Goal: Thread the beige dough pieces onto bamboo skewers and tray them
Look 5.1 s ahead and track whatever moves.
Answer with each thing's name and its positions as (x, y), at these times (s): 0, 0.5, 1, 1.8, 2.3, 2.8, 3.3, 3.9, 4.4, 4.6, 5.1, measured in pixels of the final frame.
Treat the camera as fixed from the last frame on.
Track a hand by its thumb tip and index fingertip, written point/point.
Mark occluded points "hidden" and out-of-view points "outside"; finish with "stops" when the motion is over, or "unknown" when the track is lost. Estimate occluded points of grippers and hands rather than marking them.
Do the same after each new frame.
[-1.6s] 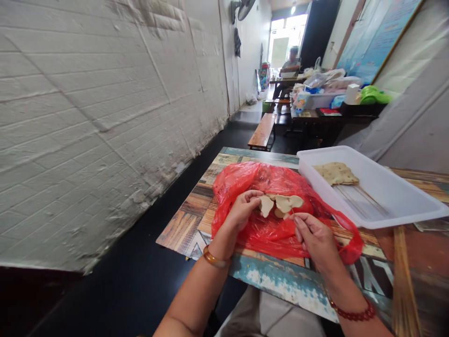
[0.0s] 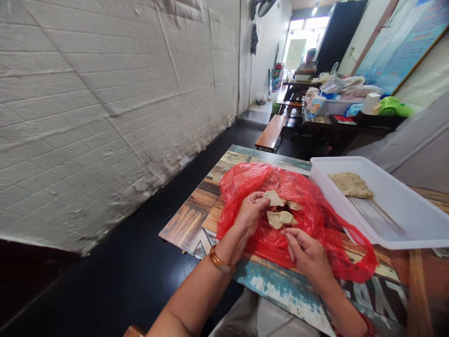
beige dough piece: (274, 198) (274, 200) (275, 201) (276, 202) (277, 205) (277, 208) (275, 209) (273, 208) (275, 208) stops
left hand: (273, 200)/(267, 197) (273, 200)/(267, 198) (275, 203)/(268, 202) (278, 206)/(270, 203) (281, 209)/(274, 203) (276, 205)/(275, 209) (273, 206)/(273, 208) (272, 205)/(272, 208) (273, 204)/(275, 208) stops

